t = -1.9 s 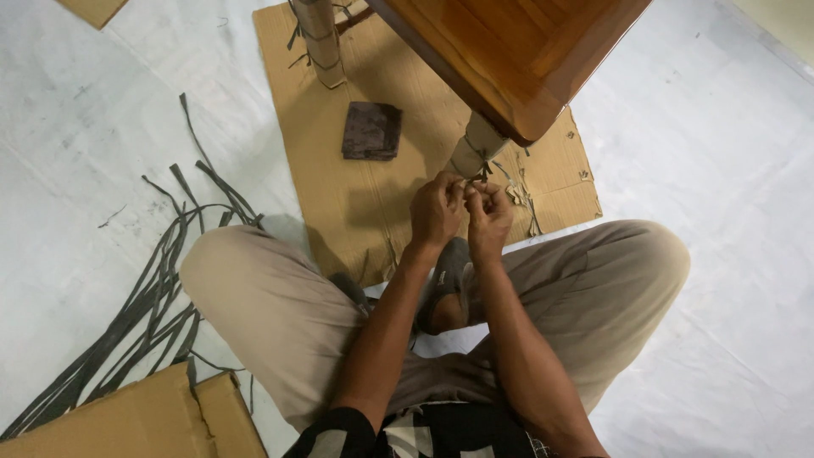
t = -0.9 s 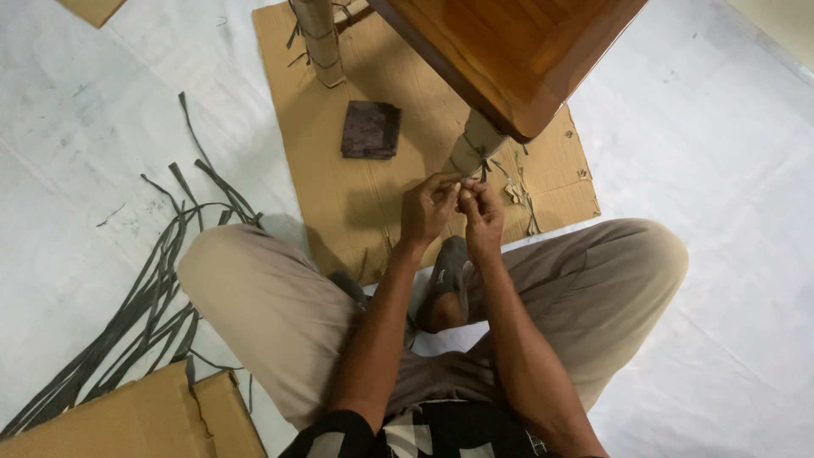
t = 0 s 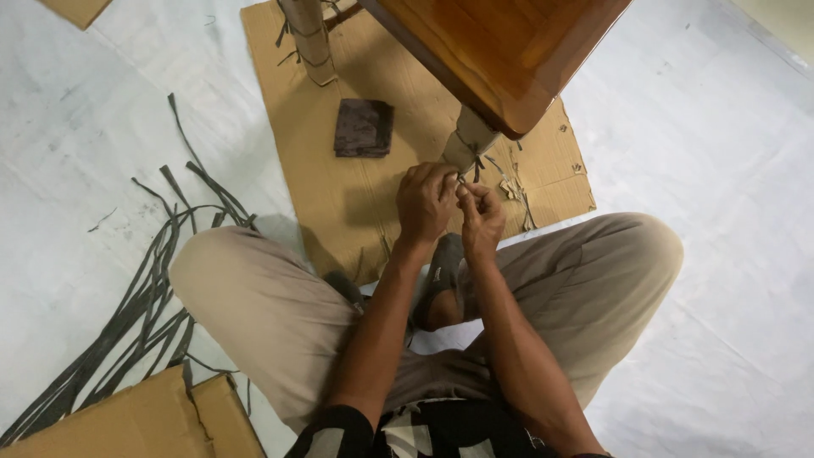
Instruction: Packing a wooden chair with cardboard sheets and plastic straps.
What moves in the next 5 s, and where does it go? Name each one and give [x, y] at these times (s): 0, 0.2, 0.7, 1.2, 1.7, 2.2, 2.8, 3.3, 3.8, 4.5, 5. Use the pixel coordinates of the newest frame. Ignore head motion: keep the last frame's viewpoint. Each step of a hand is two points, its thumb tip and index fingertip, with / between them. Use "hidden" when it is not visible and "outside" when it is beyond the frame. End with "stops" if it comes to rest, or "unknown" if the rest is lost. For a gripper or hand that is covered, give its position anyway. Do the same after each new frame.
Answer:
thin brownish strap: [360, 262] [360, 262] [360, 262] [360, 262] [360, 262] [360, 262] [357, 264] [342, 221] [339, 210] [489, 214] [509, 200]
left hand: [454, 177]/[456, 171] [454, 176]/[456, 169] [456, 173]/[459, 165] [459, 181]/[455, 178] [462, 189]/[454, 184] [413, 222]/[411, 220] [345, 271]/[345, 274] [364, 213]/[362, 213] [320, 189]/[316, 194] [419, 167]/[419, 163] [460, 155]/[466, 147]
right hand: [462, 190]/[465, 186] [465, 191]/[466, 192] [458, 197]/[456, 203] [456, 203]/[454, 203] [445, 208]/[442, 216] [410, 239]/[412, 242] [377, 255]/[379, 256] [373, 222]/[361, 223] [398, 211]/[395, 219] [553, 171]/[545, 190] [497, 145]/[499, 148]

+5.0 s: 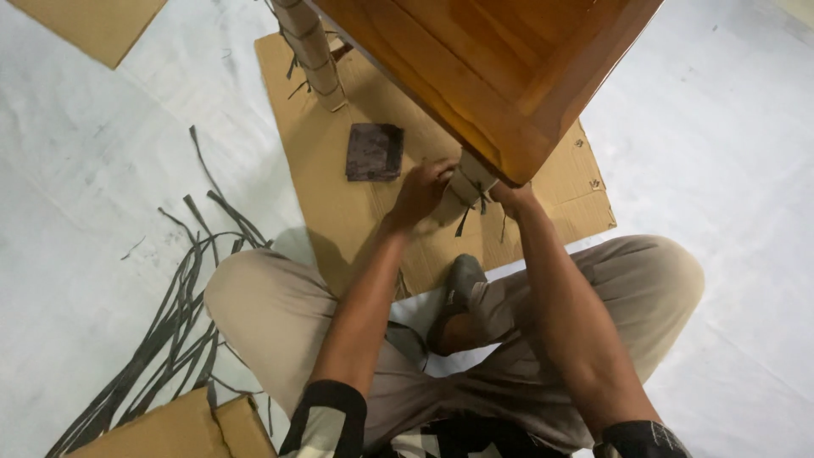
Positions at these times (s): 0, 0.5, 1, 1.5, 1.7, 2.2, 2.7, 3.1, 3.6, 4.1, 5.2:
thin brownish strap: [504, 219] [443, 188] [446, 218] [449, 217] [448, 219] [448, 217] [442, 209] [442, 210] [443, 210] [444, 207] [447, 199]
left hand: [457, 173]/[464, 163] [436, 192]/[434, 196] [445, 208]/[438, 204] [453, 209]/[446, 209] [458, 209]/[451, 214] [449, 228]/[450, 225] [441, 216]/[439, 214] [442, 204]/[438, 204] [437, 203]/[441, 202] [449, 214]/[446, 206] [434, 204]/[429, 198]
right hand: [497, 159]/[499, 161] [489, 188]/[489, 197] [467, 204]/[467, 211] [456, 207]/[456, 212] [458, 205]/[457, 209] [454, 214]/[456, 223] [454, 212]/[452, 213] [453, 213]/[450, 215] [456, 210]/[456, 210] [455, 210]/[456, 218] [471, 201]/[476, 204]

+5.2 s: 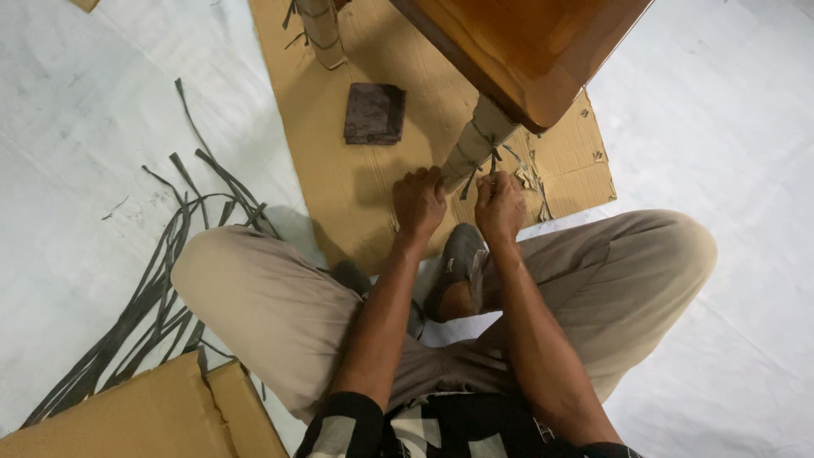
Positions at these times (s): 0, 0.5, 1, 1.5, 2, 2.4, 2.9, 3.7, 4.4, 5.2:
left hand: [442, 185]/[437, 177] [443, 185]/[440, 185] [452, 206]/[449, 209] [435, 172]/[443, 182] [460, 180]/[455, 182] [459, 183]/[456, 182] [461, 180]/[456, 183] [460, 184]/[457, 177] [457, 181]/[457, 177] [456, 178]/[454, 171]
right hand: [481, 183]/[486, 186] [480, 187]/[481, 190] [466, 195]/[465, 189] [468, 190]/[464, 194] [464, 193]/[461, 195] [462, 194]/[459, 196] [468, 190]/[473, 186] [470, 189]/[466, 190] [466, 187]/[467, 189] [480, 198]/[477, 204]

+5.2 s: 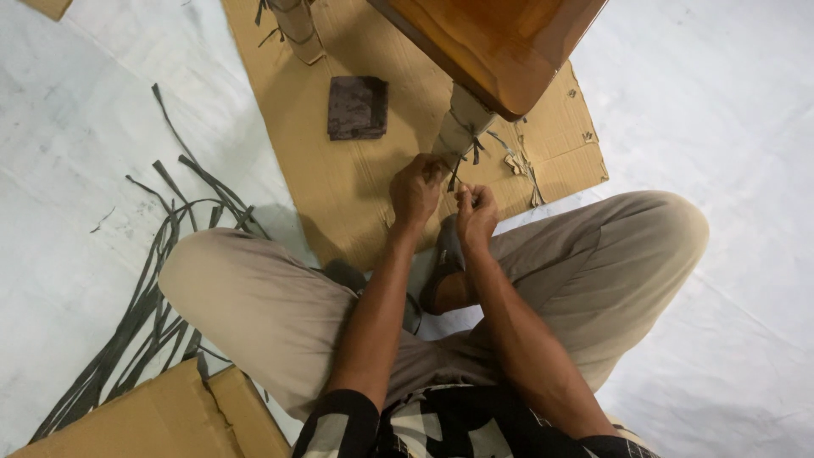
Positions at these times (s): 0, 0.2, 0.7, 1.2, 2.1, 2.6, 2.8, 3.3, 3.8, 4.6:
thin brownish strap: [454, 176] [455, 176] [454, 190] [450, 188] [435, 196] [433, 180] stops
short dark strap: hidden hidden hidden hidden hidden hidden hidden hidden [272, 285] [303, 251]
left hand: [440, 170]/[437, 162] [440, 170]/[437, 162] [454, 175]/[448, 181] [449, 175]/[446, 175] [435, 187]/[426, 181] [404, 206]/[400, 201] [384, 211]/[379, 208] [328, 242]/[325, 235] [294, 287]/[292, 287] [278, 235]/[270, 230]
right hand: [466, 188]/[464, 194] [466, 189]/[465, 195] [459, 195]/[460, 200] [453, 196]/[455, 201] [437, 220]/[439, 219] [417, 234]/[417, 231] [402, 244]/[402, 244] [384, 294]/[394, 293] [353, 277]/[362, 271] [318, 224]/[312, 226]

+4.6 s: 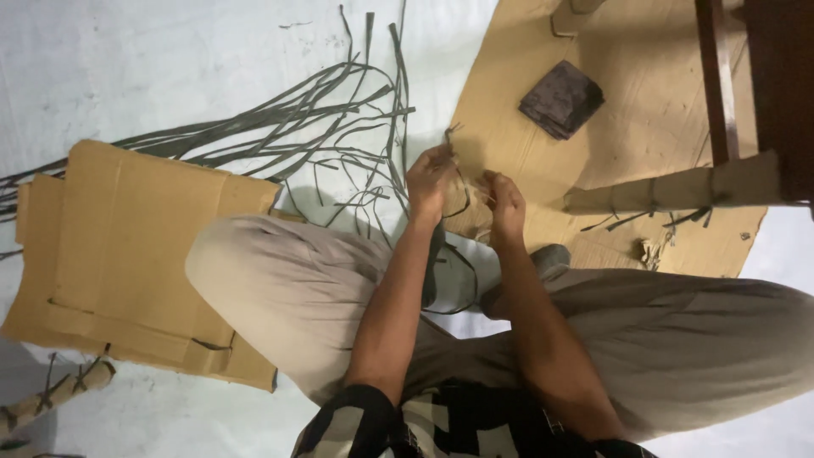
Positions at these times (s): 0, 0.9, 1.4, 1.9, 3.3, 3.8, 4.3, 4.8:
short dark strap: [463, 187] [543, 202] [611, 232] [609, 209] [570, 223] [568, 226] [562, 222] [571, 220]
left hand: [456, 158]/[449, 148] [528, 177]/[525, 184] [587, 184]/[576, 183] [599, 205]/[640, 178] [564, 215]/[556, 215] [575, 222]/[565, 217] [559, 224]/[555, 221] [553, 226]/[557, 221]
right hand: [500, 176]/[487, 172] [568, 228]/[569, 236] [649, 272]/[641, 282] [622, 222]/[619, 227] [573, 236]/[570, 236] [560, 231]/[555, 236] [546, 243]/[542, 243] [583, 217]/[586, 218]

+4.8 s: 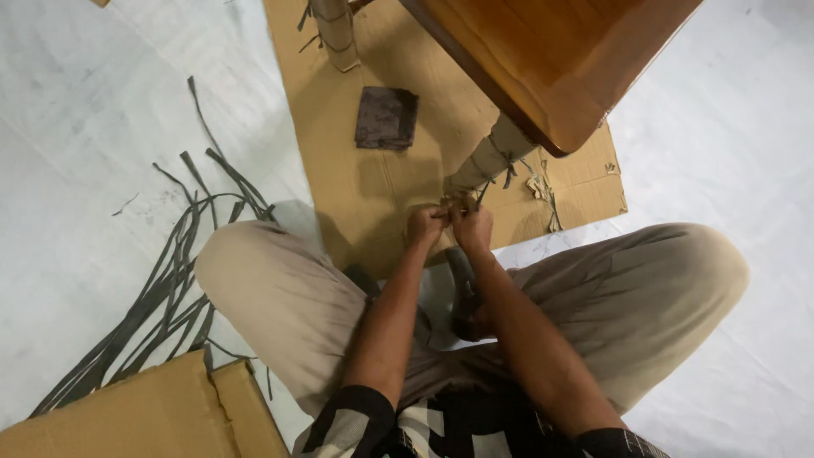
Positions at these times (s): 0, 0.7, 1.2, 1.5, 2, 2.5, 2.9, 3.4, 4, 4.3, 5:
left hand: [445, 220]/[447, 213] [446, 213]/[449, 213] [448, 207]/[445, 208] [444, 197]/[445, 202] [451, 197]/[451, 198] [452, 210]/[453, 203] [448, 207]/[443, 204] [438, 196]/[433, 201] [441, 209]/[438, 208] [449, 214]/[448, 214] [454, 216]/[454, 210]
right hand: [452, 204]/[458, 202] [459, 210]/[458, 211] [458, 210]/[456, 215] [459, 208]/[455, 209] [461, 208]/[464, 207] [459, 210]/[459, 210] [470, 208]/[477, 210] [480, 202]/[485, 206] [482, 205]/[485, 209] [475, 210]/[478, 217] [460, 216]/[461, 218]

